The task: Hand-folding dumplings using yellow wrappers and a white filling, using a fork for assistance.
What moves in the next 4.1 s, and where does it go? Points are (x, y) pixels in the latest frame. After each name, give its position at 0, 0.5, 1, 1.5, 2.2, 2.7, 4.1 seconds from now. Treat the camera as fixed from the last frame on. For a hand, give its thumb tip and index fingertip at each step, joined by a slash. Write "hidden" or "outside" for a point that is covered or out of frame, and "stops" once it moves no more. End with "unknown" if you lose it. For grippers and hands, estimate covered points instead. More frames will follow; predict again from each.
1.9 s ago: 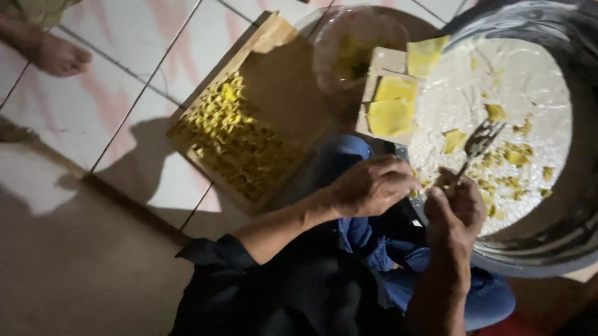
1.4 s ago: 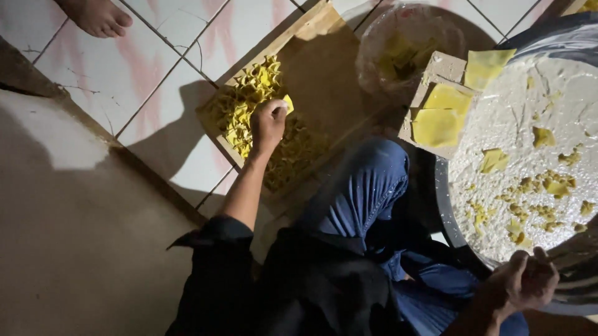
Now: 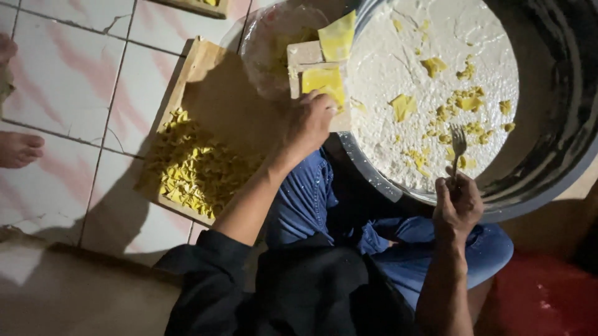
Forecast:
metal fork: (457, 157) (446, 155) (368, 84) (352, 69) (364, 61) (355, 59) (403, 81)
yellow dumpling wrapper: (334, 101) (335, 99) (333, 95) (334, 93) (324, 98) (333, 92) (358, 99)
left hand: (333, 113)/(331, 112) (335, 114)/(330, 110) (330, 91)/(328, 95) (344, 101)/(336, 102) (304, 83)/(302, 85) (327, 80)/(329, 77) (359, 120)/(362, 103)
right hand: (441, 178)/(449, 171) (434, 178)/(442, 172) (349, 114)/(354, 112) (339, 102)/(344, 111) (342, 96)/(345, 99) (348, 92)/(346, 94) (377, 113)/(388, 96)

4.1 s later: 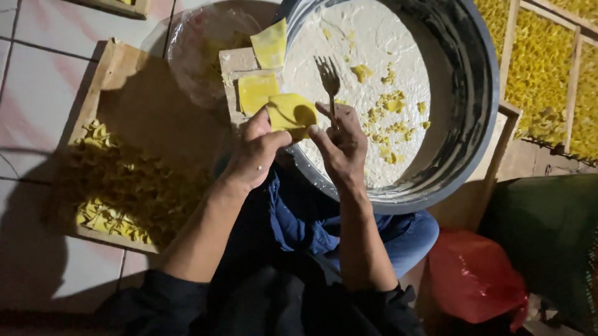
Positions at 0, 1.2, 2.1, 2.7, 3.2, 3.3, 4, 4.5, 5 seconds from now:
metal fork: (332, 94) (311, 104) (376, 87) (318, 106) (340, 91) (342, 85) (274, 63) (324, 53) (339, 117)
yellow dumpling wrapper: (292, 113) (296, 124) (290, 123) (298, 121) (293, 134) (283, 138) (246, 120) (246, 122) (248, 126)
creased yellow dumpling wrapper: hidden hidden hidden hidden (316, 125) (312, 119) (257, 81) (257, 87) (257, 87)
left hand: (294, 134)/(296, 117) (299, 119)/(298, 116) (273, 100)/(282, 104) (302, 133)/(303, 125) (299, 135)/(298, 134) (283, 134)/(284, 128) (251, 118)/(242, 111) (245, 112)/(243, 108) (243, 110)/(246, 111)
right hand: (311, 125)/(320, 108) (306, 132)/(310, 130) (335, 119)/(345, 110) (312, 133)/(316, 134) (326, 121)/(324, 121) (327, 116)/(327, 115) (266, 86)/(270, 84) (291, 78)/(295, 84) (355, 140)/(349, 133)

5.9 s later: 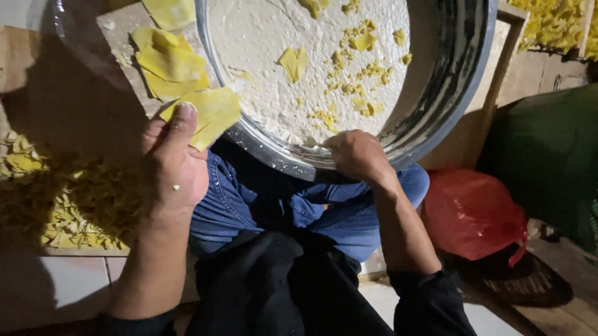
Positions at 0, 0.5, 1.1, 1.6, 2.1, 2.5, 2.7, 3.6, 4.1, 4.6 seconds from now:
metal fork: (320, 146) (309, 129) (323, 139) (313, 155) (348, 139) (351, 142) (371, 128) (379, 127) (382, 109) (378, 107)
yellow dumpling wrapper: (207, 115) (265, 117) (289, 137) (284, 137) (263, 128) (299, 160) (305, 157) (334, 148) (332, 141) (335, 147)
left hand: (184, 94)/(196, 88) (234, 102)/(256, 105) (269, 114)/(286, 132) (246, 119)/(271, 111) (230, 111)/(253, 106) (285, 140)/(299, 140) (294, 175)/(303, 142) (326, 153)/(316, 145) (328, 143)/(321, 145) (326, 149)/(327, 144)
right hand: (332, 149)/(325, 151) (330, 165)/(331, 146) (352, 157)/(345, 148) (341, 175)/(334, 165) (367, 162)/(363, 154) (316, 159)/(334, 163) (330, 153)/(350, 156) (344, 151)/(350, 142) (338, 141)/(356, 123) (342, 145)/(362, 116)

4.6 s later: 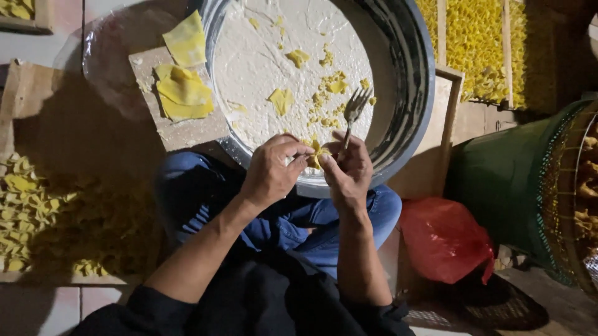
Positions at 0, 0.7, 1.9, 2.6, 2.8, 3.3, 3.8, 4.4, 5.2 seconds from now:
metal fork: (350, 122) (336, 121) (326, 133) (322, 136) (321, 137) (318, 133) (284, 85) (287, 79) (277, 89)
yellow dumpling wrapper: (318, 154) (199, 138) hidden hidden hidden hidden hidden hidden hidden
pale yellow dumpling wrapper: (186, 40) (186, 40) (186, 40) (187, 41) (192, 41) (182, 64) (250, 131) (259, 129) (254, 133)
left hand: (310, 153)/(311, 150) (194, 144)/(192, 140) (148, 119)/(144, 107) (180, 55)/(170, 75) (180, 31)/(168, 46) (157, 54)/(165, 49) (258, 125)/(253, 121) (241, 134)/(231, 142) (259, 130)/(256, 125)
right hand: (323, 153)/(339, 130) (323, 153)/(339, 129) (318, 164)/(330, 145) (315, 165)/(323, 146) (314, 166)/(322, 147) (318, 157)/(317, 144) (275, 119)/(271, 116) (268, 113)/(276, 116) (261, 127)/(268, 119)

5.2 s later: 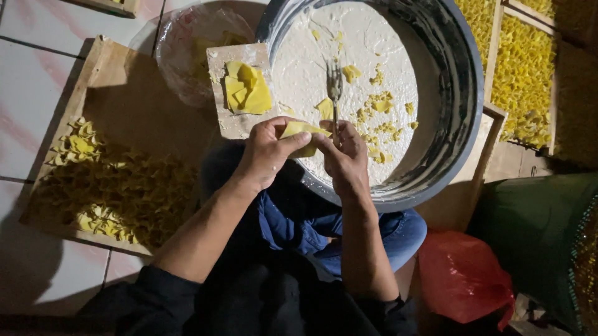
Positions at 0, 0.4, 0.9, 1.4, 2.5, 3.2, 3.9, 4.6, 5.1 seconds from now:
metal fork: (335, 101) (347, 99) (339, 97) (359, 109) (352, 157) (330, 169) (326, 152) (338, 162) (365, 166)
pale yellow dumpling wrapper: (304, 138) (302, 143) (310, 151) (301, 124) (290, 127) (294, 124) (310, 132) (307, 138) (317, 157)
left hand: (315, 136)/(311, 131) (307, 153)/(306, 141) (309, 147)/(297, 155) (305, 115)/(302, 124) (287, 107)/(280, 112) (284, 106)/(290, 113) (290, 113)/(304, 110) (296, 125)/(274, 125) (305, 130)/(313, 139)
right hand: (314, 133)/(320, 127) (319, 137)/(327, 131) (309, 136)/(320, 125) (335, 136)/(338, 127) (361, 179)/(356, 164) (341, 175)/(332, 175) (336, 175)/(337, 162) (353, 184)/(345, 172) (349, 173)/(361, 182)

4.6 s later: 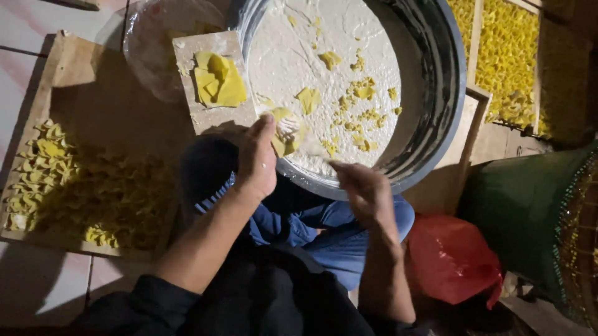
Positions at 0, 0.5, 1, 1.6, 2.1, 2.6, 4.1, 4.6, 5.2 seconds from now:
metal fork: (319, 154) (346, 157) (332, 143) (338, 131) (338, 145) (316, 162) (471, 133) (457, 160) (429, 166)
creased yellow dumpling wrapper: (221, 79) (221, 79) (221, 79) (221, 79) (221, 79) (221, 79) (227, 80) (217, 43) (205, 39)
pale yellow dumpling wrapper: (287, 131) (294, 150) (302, 168) (303, 160) (304, 164) (295, 180) (300, 126) (283, 105) (89, 116)
small floury wooden board: (215, 83) (215, 83) (215, 83) (215, 83) (215, 83) (215, 83) (223, 83) (214, 50) (201, 52)
stack of yellow wrappers: (216, 88) (216, 88) (216, 88) (216, 88) (216, 88) (216, 88) (224, 88) (214, 51) (204, 46)
left hand: (275, 118)/(252, 119) (281, 122)/(290, 132) (305, 154)/(303, 171) (286, 162)/(299, 140) (294, 171)/(290, 163) (288, 178)/(292, 171) (291, 129)/(301, 127) (278, 107)/(282, 104) (91, 122)/(87, 119)
right hand: (334, 176)/(326, 164) (330, 165)/(342, 173) (315, 162)/(319, 161) (314, 157)/(320, 143) (314, 165)/(316, 163) (292, 185)/(303, 175) (457, 140)/(460, 131) (435, 167)/(444, 161) (407, 171)/(415, 159)

